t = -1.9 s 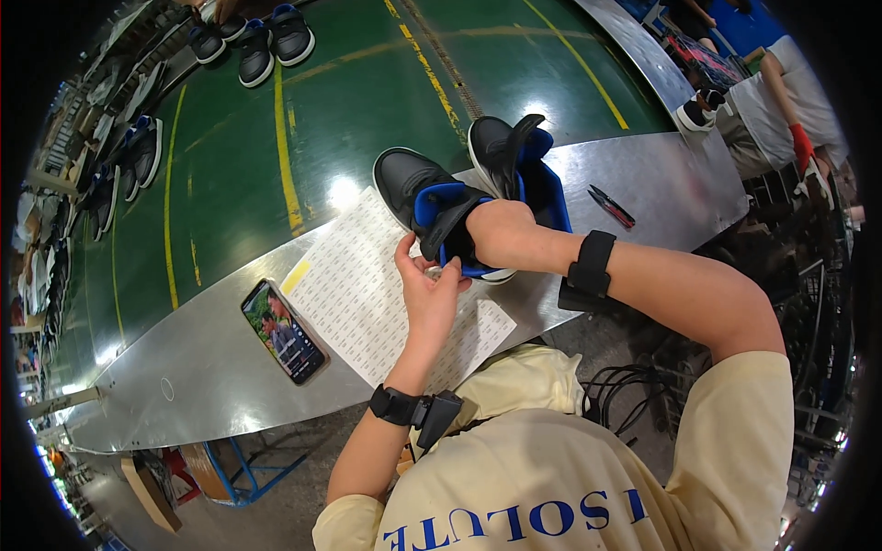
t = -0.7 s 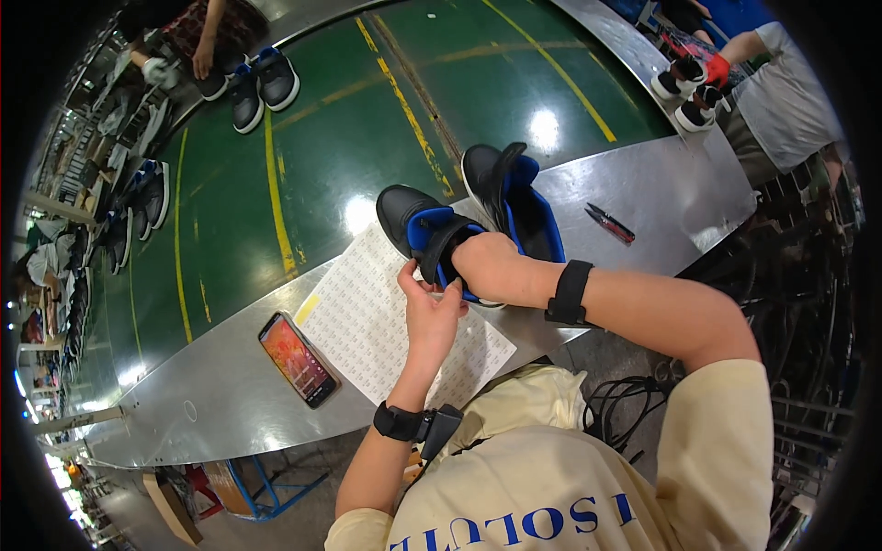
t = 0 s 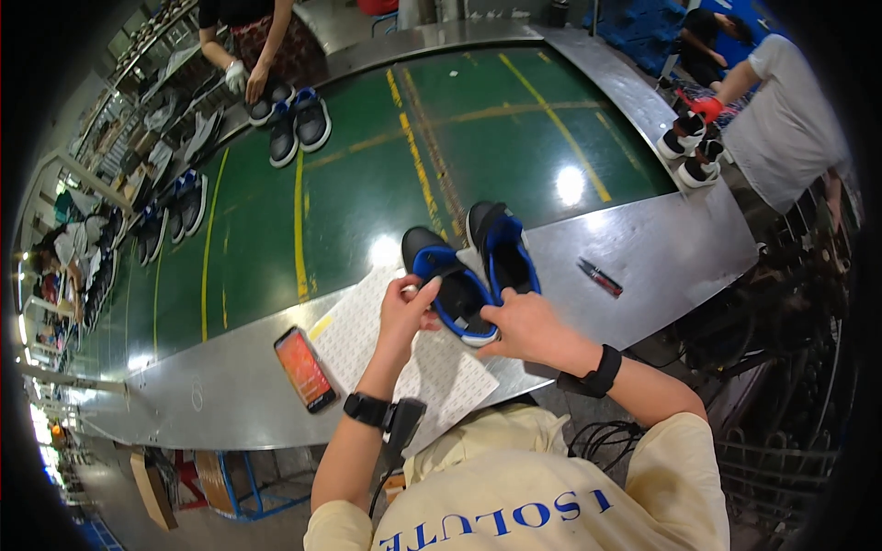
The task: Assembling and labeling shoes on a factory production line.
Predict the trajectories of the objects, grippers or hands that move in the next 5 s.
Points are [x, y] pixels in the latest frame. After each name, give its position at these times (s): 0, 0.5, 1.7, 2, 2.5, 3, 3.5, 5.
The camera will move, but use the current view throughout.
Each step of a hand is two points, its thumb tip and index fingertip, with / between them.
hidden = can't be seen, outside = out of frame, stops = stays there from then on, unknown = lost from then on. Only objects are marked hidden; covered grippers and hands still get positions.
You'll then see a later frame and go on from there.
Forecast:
black sneaker with blue lining: [448, 282] [463, 146] [430, 91] stops
black sneaker with blue lining: [503, 255] [480, 100] [454, 75] stops
sheet of white labels: [400, 358] [400, 358] [400, 358] [400, 358] [421, 328] [430, 334] [440, 336] [458, 319]
left hand: [434, 280]/[420, 280] [418, 349]/[406, 317] [413, 329]/[407, 297] [408, 322]/[403, 295] [415, 315]/[418, 307] [434, 326]/[436, 306] [417, 316]/[406, 291] [422, 288]/[412, 282]
right hand: [487, 352]/[495, 315] [463, 85]/[459, 88] [577, 300]/[580, 280] [591, 295]/[598, 275] [498, 324]/[490, 312] [485, 330]/[478, 320] [433, 250]/[439, 246] [435, 291]/[445, 292]

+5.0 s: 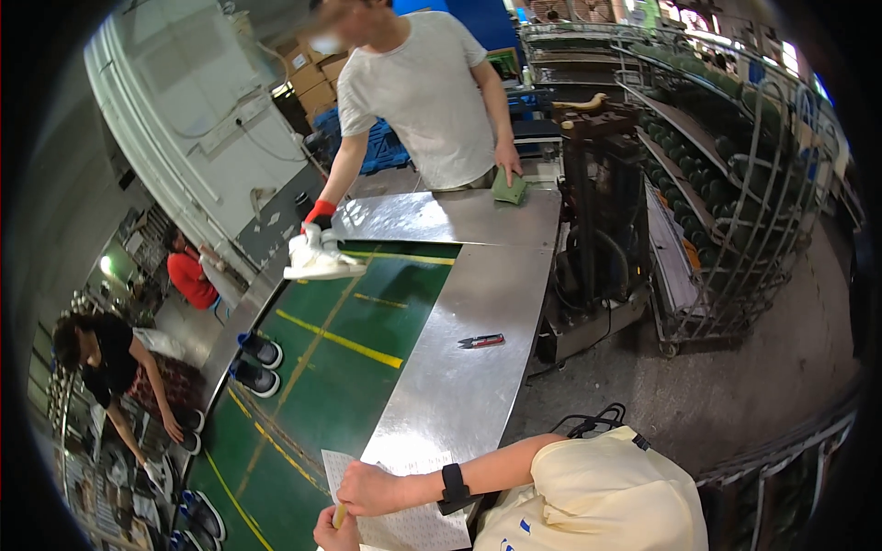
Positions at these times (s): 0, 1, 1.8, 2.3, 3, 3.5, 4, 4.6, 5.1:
sheet of white labels: [393, 507] [408, 507] [414, 494] stops
white high-top sneaker: [322, 262] [322, 262] [322, 262] [322, 262] [360, 415] [382, 444] [382, 444] [382, 444] [395, 450]
small white label sticker: hidden [351, 464] [385, 447] hidden hidden [429, 444] [424, 441] [429, 428] hidden
left hand: [349, 509]/[341, 510] [350, 517]/[340, 510] [374, 448]/[380, 445] [385, 433]/[374, 429] [400, 464]/[382, 464] [403, 455]/[378, 449] [423, 451]/[422, 449] [427, 450]/[419, 445] [447, 458]/[437, 455]
right hand: [349, 507]/[357, 502] [348, 459]/[351, 465] [385, 440]/[381, 438] [399, 405]/[406, 404] [448, 428]/[448, 427] [431, 438]/[435, 438] [428, 435]/[430, 432] [429, 429]/[433, 427] [439, 435]/[441, 429]

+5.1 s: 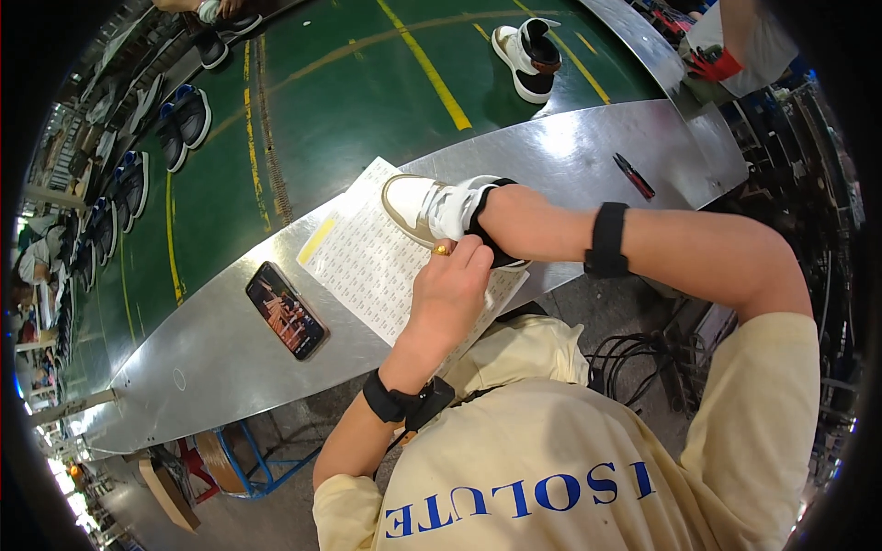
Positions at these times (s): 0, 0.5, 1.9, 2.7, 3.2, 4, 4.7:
white high-top sneaker: [448, 216] [457, 214] [466, 213] [487, 193] [473, 202] [479, 201] [499, 196]
left hand: [484, 271]/[483, 261] [485, 279]/[486, 277] [500, 269]/[501, 267] [496, 271]/[504, 257] [503, 266]/[508, 253] [512, 257]/[513, 241] [499, 270]/[507, 247]
right hand: [493, 235]/[498, 228] [503, 237]/[506, 230] [515, 243]/[511, 233] [561, 257]/[551, 242] [562, 257]/[557, 252] [558, 249]/[546, 239] [580, 265]/[572, 252]

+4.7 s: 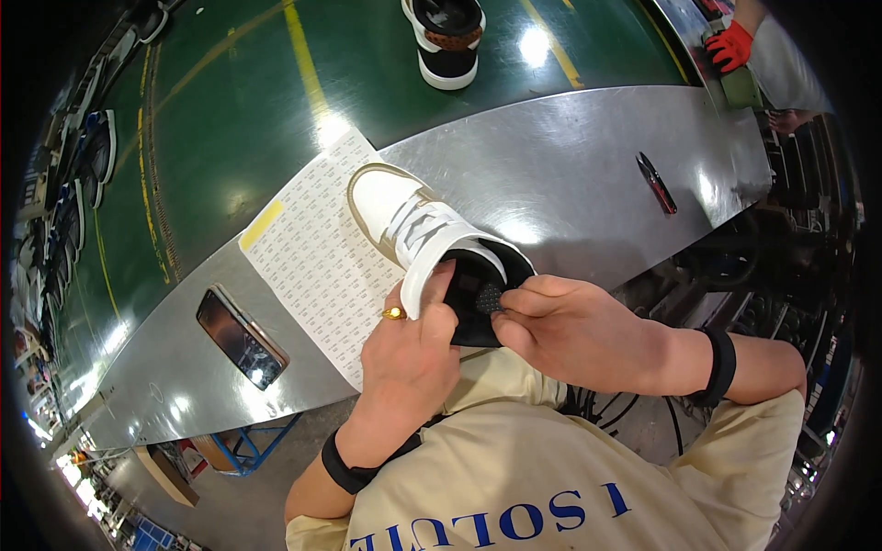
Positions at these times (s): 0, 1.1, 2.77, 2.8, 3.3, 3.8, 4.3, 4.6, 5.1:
sheet of white labels: [338, 262] [338, 262] [400, 244] [399, 246] [429, 254] [446, 263] [449, 262] [452, 246] [463, 266]
white high-top sneaker: [434, 251] [237, 227] outside stops
small white label sticker: hidden hidden hidden hidden hidden hidden hidden [422, 181] [331, 253]
left hand: [434, 339]/[443, 319] [378, 300]/[346, 265] [405, 288]/[385, 257] [402, 289]/[382, 257] [363, 252]/[348, 228] [399, 271]/[378, 234] [402, 259]/[389, 221] [393, 238]/[378, 207] [399, 213]/[390, 183]
right hand: [537, 343]/[528, 328] [458, 209]/[467, 180] [407, 126]/[403, 94] [405, 126]/[401, 92] [444, 135]/[439, 105] [412, 257]/[415, 242] [423, 230]/[413, 214] [440, 179]/[428, 175] [451, 211]/[433, 190]

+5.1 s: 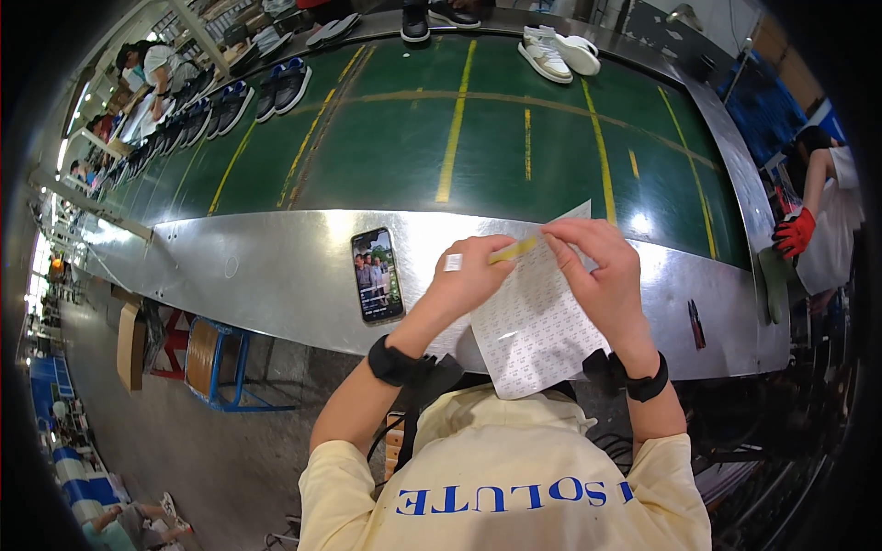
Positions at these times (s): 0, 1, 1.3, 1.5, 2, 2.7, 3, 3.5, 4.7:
sheet of white labels: [537, 306] [572, 314] [558, 325] [551, 322] [539, 314] [551, 311] [544, 304] [551, 313] [535, 337]
small white label sticker: [453, 262] hidden hidden hidden [482, 282] [473, 289] [469, 293] [462, 299] [484, 293]
small white label sticker: hidden hidden hidden hidden hidden hidden [425, 324] [448, 335] [496, 321]
left hand: [512, 259]/[513, 241] [533, 311]/[536, 261] [532, 312]/[540, 267] [524, 312]/[536, 271] [517, 284]/[514, 255] [529, 319]/[540, 291] [538, 299]/[534, 272] [545, 294]/[541, 280] [528, 279]/[537, 267]
right hand: [557, 245]/[554, 230] [563, 275]/[566, 267] [563, 274]/[563, 266] [562, 264]/[557, 265] [518, 309]/[510, 291] [571, 238]/[567, 219] [580, 236]/[588, 214] [556, 278]/[562, 270] [530, 289]/[510, 277]

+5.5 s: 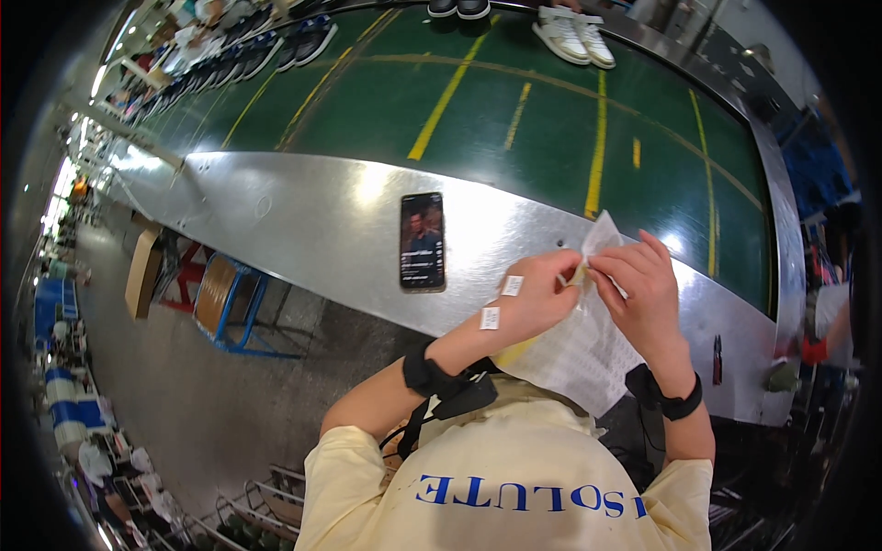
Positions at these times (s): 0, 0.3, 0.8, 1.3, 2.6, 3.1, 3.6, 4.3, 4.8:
sheet of white labels: [579, 328] [575, 338] [558, 322] [574, 309] [589, 322] [571, 352] [573, 315] [581, 341] [574, 330]
small white label sticker: [503, 291] [499, 295] [517, 291] hidden hidden hidden hidden [522, 302] [508, 297]
small white label sticker: [489, 318] [498, 315] [527, 324] [461, 305] [488, 305] [484, 290] [480, 275] [523, 329] [508, 320]
small white label sticker: [513, 285] [518, 283] [544, 290] [483, 270] [509, 272] [508, 260] [506, 249] [547, 296] [532, 291]
left hand: [579, 284]/[580, 269] [582, 284]/[577, 278] [536, 270]/[543, 263] [540, 266]/[548, 246] [567, 270]/[570, 251] [582, 287]/[589, 277] [567, 262]/[579, 242] [585, 293]/[601, 268] [568, 287]/[583, 268]
right hand: [596, 272]/[600, 264] [604, 272]/[603, 264] [585, 265]/[586, 255] [638, 251]/[630, 230] [636, 254]/[629, 249] [585, 301]/[582, 284] [647, 264]/[648, 243] [626, 276]/[623, 268] [630, 248]/[622, 249]

